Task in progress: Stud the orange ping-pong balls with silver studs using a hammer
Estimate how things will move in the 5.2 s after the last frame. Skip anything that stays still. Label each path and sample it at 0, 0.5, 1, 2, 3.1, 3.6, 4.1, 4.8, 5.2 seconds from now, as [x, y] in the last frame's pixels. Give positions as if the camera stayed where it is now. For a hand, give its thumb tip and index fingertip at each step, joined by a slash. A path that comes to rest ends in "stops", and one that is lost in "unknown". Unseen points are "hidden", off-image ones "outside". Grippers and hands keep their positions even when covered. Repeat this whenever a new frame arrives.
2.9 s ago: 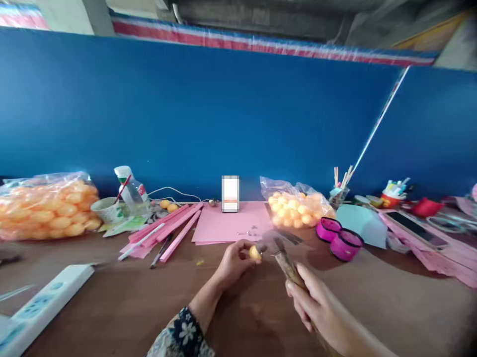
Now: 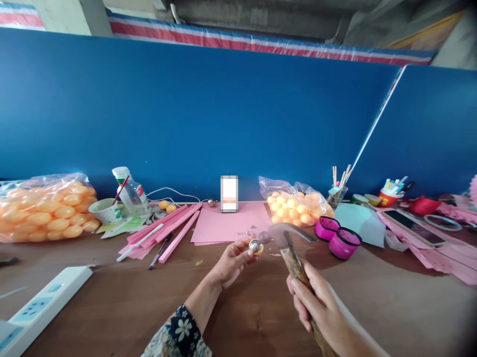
wooden-handled claw hammer: [300, 277] [296, 279] [316, 278] [314, 271] [321, 271] stops
orange ping-pong ball with silver studs: [256, 247] [255, 249] [239, 236] [236, 236] [222, 231] [224, 231] stops
left hand: [253, 252]/[257, 243] [255, 251]/[257, 240] [237, 236]/[238, 231] [235, 234]/[236, 232] [220, 229]/[222, 230] [222, 230]/[224, 230] [222, 229]/[225, 230] [223, 231]/[226, 231] [226, 231]/[227, 231]
right hand: [291, 278]/[291, 287] [290, 279]/[289, 290] [315, 280]/[309, 268] [297, 261]/[294, 250] [243, 234]/[239, 236] [253, 229]/[251, 231] [256, 231]/[256, 227] [253, 230]/[250, 231] [254, 232]/[250, 234]

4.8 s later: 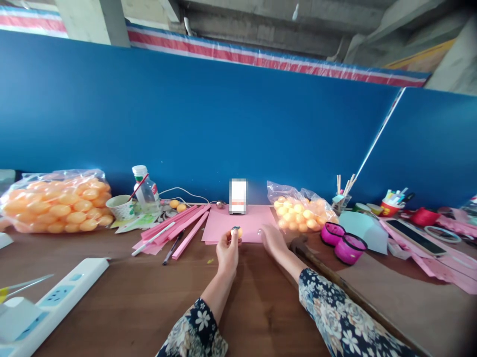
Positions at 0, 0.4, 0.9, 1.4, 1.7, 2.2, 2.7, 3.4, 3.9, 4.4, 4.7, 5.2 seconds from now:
orange ping-pong ball with silver studs: [236, 233] [238, 233] [240, 234] [244, 235] [246, 236] stops
left hand: [237, 230]/[238, 230] [239, 230]/[238, 230] [241, 230]/[239, 230] [246, 233]/[244, 232] [250, 235]/[244, 228] [251, 236]/[245, 228] [252, 237]/[245, 229] [252, 238]/[246, 233] stops
right hand: [263, 232]/[259, 232] [263, 233]/[259, 236] [264, 232]/[259, 233] [256, 242]/[251, 240] [256, 244]/[251, 243] [257, 246]/[252, 244] [256, 247]/[250, 244] [258, 242]/[253, 242] stops

